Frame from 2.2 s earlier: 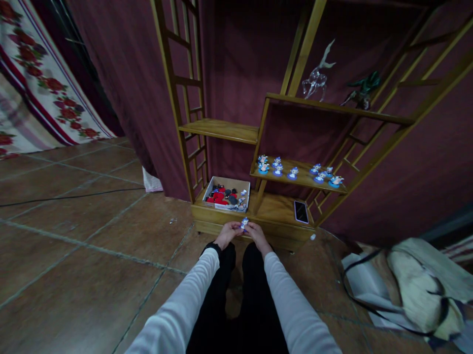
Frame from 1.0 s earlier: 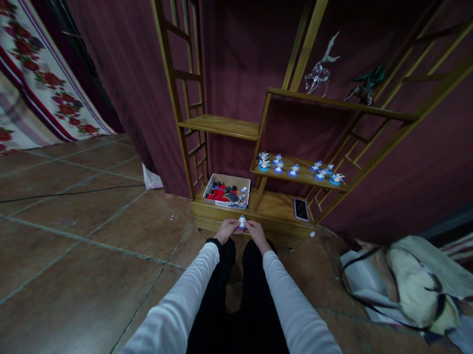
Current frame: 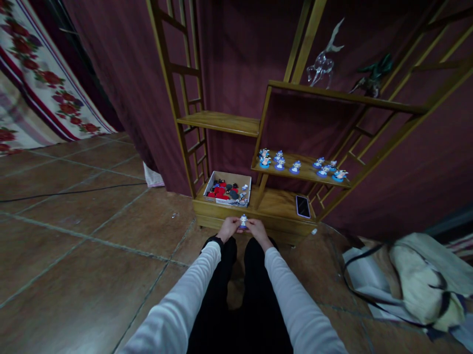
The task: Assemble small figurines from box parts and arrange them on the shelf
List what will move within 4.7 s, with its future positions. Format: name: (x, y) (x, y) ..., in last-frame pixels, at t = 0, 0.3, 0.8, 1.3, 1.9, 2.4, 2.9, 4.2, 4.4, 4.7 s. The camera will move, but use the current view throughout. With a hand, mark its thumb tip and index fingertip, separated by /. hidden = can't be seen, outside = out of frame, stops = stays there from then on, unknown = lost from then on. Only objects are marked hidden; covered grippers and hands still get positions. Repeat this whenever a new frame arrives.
right hand: (245, 223)/(241, 223) (245, 224)/(242, 223) (247, 224)/(244, 224) (253, 223)/(249, 223) (251, 223)/(247, 226) (244, 224)/(241, 225) (242, 220)/(241, 221) (246, 220)/(246, 213) stops

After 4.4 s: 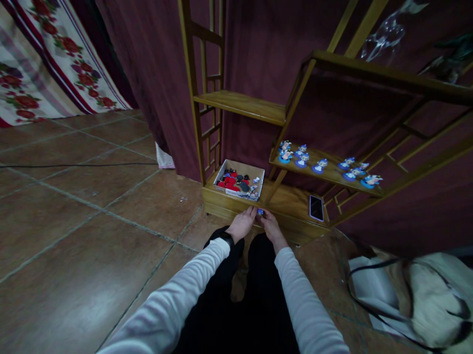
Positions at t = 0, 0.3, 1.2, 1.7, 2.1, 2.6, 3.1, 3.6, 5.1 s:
white duck figurine on purple base: (261, 212) (253, 210) (253, 213) (255, 212) (259, 212) (260, 213) (258, 212) (260, 212) (320, 150)
left hand: (255, 221)/(258, 214) (257, 217)/(256, 214) (254, 211)/(256, 213) (258, 215)/(255, 215) (260, 217)/(257, 212) (260, 218)/(258, 212) (260, 216)/(258, 212) (262, 218)/(260, 212) (254, 206)/(252, 206)
right hand: (257, 217)/(257, 211) (259, 215)/(258, 210) (260, 212)/(259, 215) (261, 213)/(258, 212) (259, 213)/(258, 213) (262, 213)/(260, 214) (261, 214)/(259, 211) (262, 214)/(261, 206) (324, 149)/(324, 144)

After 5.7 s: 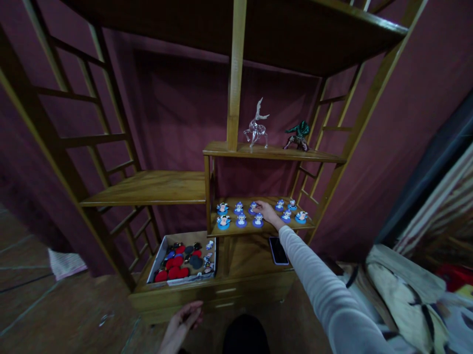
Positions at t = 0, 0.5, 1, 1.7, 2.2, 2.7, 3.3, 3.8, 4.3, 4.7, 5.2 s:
round purple figurine base: (170, 256) (170, 256) (170, 256) (170, 256) (170, 256) (170, 256) (170, 256) (170, 256) (170, 256) (173, 254) (145, 263)
left hand: (201, 310)/(203, 306) (200, 310)/(203, 305) (200, 310)/(202, 306) (193, 316)/(196, 311) (190, 323)/(192, 319) (181, 333)/(184, 324) (151, 268)/(149, 265) (136, 267)/(132, 262) (137, 265)/(133, 260) (154, 261)/(153, 257) (149, 259)/(147, 258)
right hand: (253, 211)/(252, 205) (254, 211)/(253, 205) (253, 212)/(252, 209) (277, 218)/(276, 212) unknown

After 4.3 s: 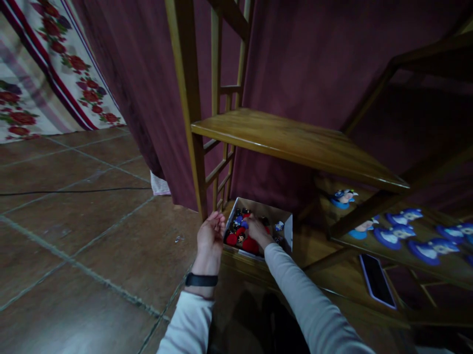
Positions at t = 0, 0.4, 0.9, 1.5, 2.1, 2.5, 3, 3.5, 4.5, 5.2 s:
round purple figurine base: (243, 223) (250, 221) (226, 220) (226, 221) (258, 233) (262, 235) (265, 235) (266, 236) (262, 238) (268, 241)
small white duck figure with purple bow: hidden hidden hidden (244, 213) (271, 237) (267, 233) (270, 233) (271, 233) (263, 229) (268, 232)
left hand: (220, 220)/(217, 214) (235, 222)/(234, 217) (231, 218)/(229, 216) (227, 221)/(225, 214) (256, 234)/(256, 228) (261, 233)/(261, 232) (262, 234)/(262, 235) (263, 234)/(262, 235) (259, 233)/(259, 234) (263, 238)/(264, 235)

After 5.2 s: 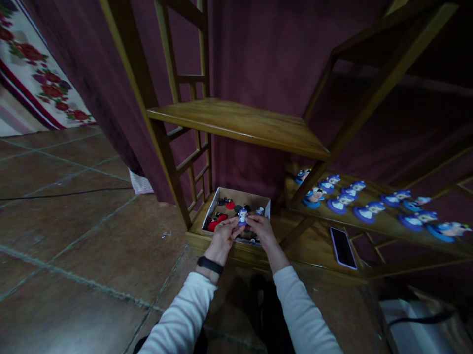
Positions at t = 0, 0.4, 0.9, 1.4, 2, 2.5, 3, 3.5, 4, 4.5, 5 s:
round purple figurine base: (242, 222) (241, 223) (243, 224) (242, 222) (244, 223) (244, 226) (244, 232) (247, 286) (250, 312) stops
small white duck figure with purple bow: (243, 214) (242, 215) (242, 216) (243, 214) (248, 217) (249, 220) (244, 223) (249, 274) (250, 296) (250, 299) (251, 300)
left hand: (239, 220)/(239, 218) (239, 220)/(239, 219) (242, 221)/(241, 219) (242, 220)/(241, 219) (246, 224)/(245, 221) (244, 226)/(243, 221) (240, 229)/(241, 226) (241, 278)/(243, 277) (246, 304)/(246, 306) stops
right hand: (246, 218)/(245, 220) (246, 218)/(244, 219) (247, 220)/(247, 220) (245, 220)/(245, 219) (246, 224)/(245, 221) (246, 225)/(245, 220) (251, 228)/(249, 229) (256, 287)/(254, 283) (259, 308)/(256, 298) (259, 308)/(255, 297) (260, 312)/(256, 301)

